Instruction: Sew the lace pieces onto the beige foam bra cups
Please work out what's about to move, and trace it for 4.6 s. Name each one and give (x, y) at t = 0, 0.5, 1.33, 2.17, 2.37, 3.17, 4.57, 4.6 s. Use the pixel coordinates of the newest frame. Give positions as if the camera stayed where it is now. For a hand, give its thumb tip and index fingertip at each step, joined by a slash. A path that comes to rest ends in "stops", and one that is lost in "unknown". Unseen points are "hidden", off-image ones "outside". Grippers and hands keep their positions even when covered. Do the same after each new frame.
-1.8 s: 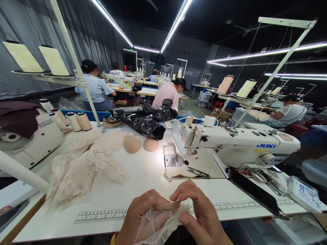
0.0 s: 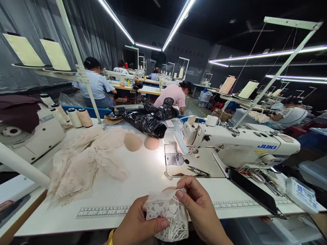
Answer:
cream lace piece: (168, 215) (167, 209) (157, 211) (162, 201) (163, 189) (169, 178) stops
beige foam bra cup: (169, 193) (165, 192) (159, 189) (166, 178) (170, 168) (174, 162) stops
black thread snips: (199, 172) (199, 172) (199, 172) (199, 172) (199, 172) (185, 167) (179, 164) (179, 164)
left hand: (170, 221)/(170, 214) (167, 224)/(172, 203) (154, 204)/(149, 196) (165, 184)/(160, 172) (168, 172)/(167, 174) (175, 162)/(169, 162) (171, 165)/(167, 164) (171, 165)/(167, 164)
right hand: (178, 191)/(179, 191) (180, 186)/(181, 188) (182, 214)/(179, 217) (183, 199)/(177, 200) (184, 189)/(180, 185) (182, 166)/(182, 169) (179, 164)/(179, 171) (179, 164)/(179, 171)

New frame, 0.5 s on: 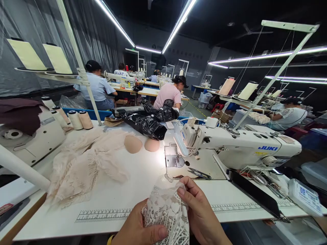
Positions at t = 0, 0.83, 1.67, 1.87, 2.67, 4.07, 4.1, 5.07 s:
cream lace piece: (168, 212) (157, 215) (162, 204) (164, 191) (170, 180) (168, 181) stops
beige foam bra cup: (165, 194) (160, 191) (166, 181) (171, 170) (174, 164) (172, 165) stops
black thread snips: (200, 174) (200, 174) (200, 174) (200, 174) (186, 169) (179, 166) (179, 166) (186, 168)
left hand: (167, 228)/(172, 206) (155, 207)/(149, 199) (165, 186)/(160, 174) (168, 174)/(167, 176) (175, 164)/(169, 164) (172, 167)/(168, 166) stops
right hand: (180, 189)/(181, 191) (183, 218)/(179, 220) (184, 202)/(177, 203) (185, 191)/(181, 188) (182, 168)/(182, 171) (180, 166)/(179, 173) (180, 166)/(180, 174) (178, 168)/(178, 167)

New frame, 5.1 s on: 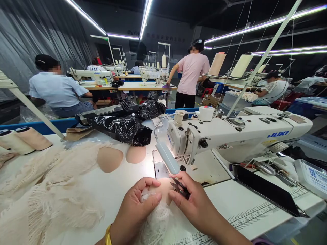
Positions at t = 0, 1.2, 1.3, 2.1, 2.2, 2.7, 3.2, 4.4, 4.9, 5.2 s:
cream lace piece: (158, 221) (154, 232) stops
beige foam bra cup: (164, 190) (160, 203) stops
black thread snips: (180, 189) (169, 201) stops
left hand: (161, 192)/(159, 187) (165, 203)/(166, 209) stops
right hand: (170, 191)/(170, 187) (170, 204)/(175, 210) (170, 205)/(173, 209) (171, 205)/(174, 211) (171, 204)/(173, 208) (170, 205)/(175, 211) (171, 205)/(173, 209) stops

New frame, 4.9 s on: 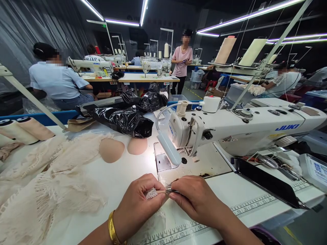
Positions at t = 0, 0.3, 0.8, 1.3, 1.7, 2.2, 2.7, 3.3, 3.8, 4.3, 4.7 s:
cream lace piece: (155, 220) (155, 220) (156, 220) (158, 213) (158, 216) (158, 220) (159, 215) stops
beige foam bra cup: (161, 192) (161, 192) (161, 192) (164, 185) (166, 186) (165, 191) (160, 184) stops
black thread snips: (171, 191) (171, 191) (172, 191) (179, 189) (183, 184) (181, 186) (175, 185) (171, 185) (174, 187) (173, 186) (172, 185)
left hand: (165, 193)/(165, 199) (164, 193)/(166, 199) (166, 193)/(166, 199) (165, 184)/(163, 184) (168, 186)/(166, 181) (169, 191)/(170, 191) (165, 182)/(167, 179) stops
right hand: (172, 193)/(177, 199) (172, 194)/(175, 198) (172, 193)/(176, 199) (167, 190)/(175, 191) (171, 182)/(177, 188) (169, 185)/(177, 191) (171, 187)/(168, 184) (173, 186)/(172, 192) stops

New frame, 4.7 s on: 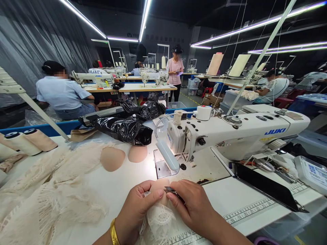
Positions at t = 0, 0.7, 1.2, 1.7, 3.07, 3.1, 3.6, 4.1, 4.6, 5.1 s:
cream lace piece: (160, 221) (160, 222) (162, 223) (165, 229) (162, 225) (162, 225) (163, 227) stops
black thread snips: (172, 191) (172, 191) (180, 188) (182, 185) (166, 190) (166, 190) (165, 190) (169, 191) (166, 191) (172, 191)
left hand: (166, 189)/(169, 186) (167, 189)/(169, 188) (164, 186)/(167, 189) (170, 200)/(167, 180) (159, 185)/(155, 179) (159, 185)/(155, 179) (159, 185)/(155, 179) (159, 184)/(154, 177) (158, 184)/(154, 180) (158, 183)/(155, 181)
right hand: (172, 193)/(171, 197) (172, 192)/(171, 197) (169, 186)/(175, 192) (172, 183)/(178, 192) (168, 194)/(163, 194) (168, 194)/(163, 194) (168, 194)/(165, 196) (169, 193)/(165, 193) (167, 194)/(164, 195) (169, 193)/(166, 190)

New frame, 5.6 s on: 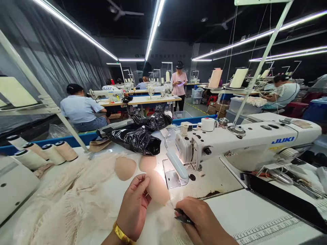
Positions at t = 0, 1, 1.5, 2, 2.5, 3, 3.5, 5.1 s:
cream lace piece: (169, 225) (172, 236) stops
beige foam bra cup: (157, 188) (171, 196) (165, 229) (162, 232) (162, 232) (162, 235) (163, 237) (217, 167)
black thread snips: (183, 217) (202, 216) (185, 216) (175, 203) (171, 201) (170, 202) (199, 198) (226, 168)
left hand: (152, 176)/(149, 177) (157, 192)/(155, 195) (161, 200)/(161, 192) (164, 198)/(168, 196) (165, 198)/(170, 201) (165, 199)/(169, 204) (167, 202)/(168, 208) (152, 180)/(152, 176)
right hand: (181, 212)/(180, 219) (185, 207)/(188, 196) (169, 208)/(169, 209) (176, 206)/(170, 192) (174, 206)/(164, 194) (174, 206)/(164, 195) (192, 204)/(184, 191) (225, 169)/(217, 167)

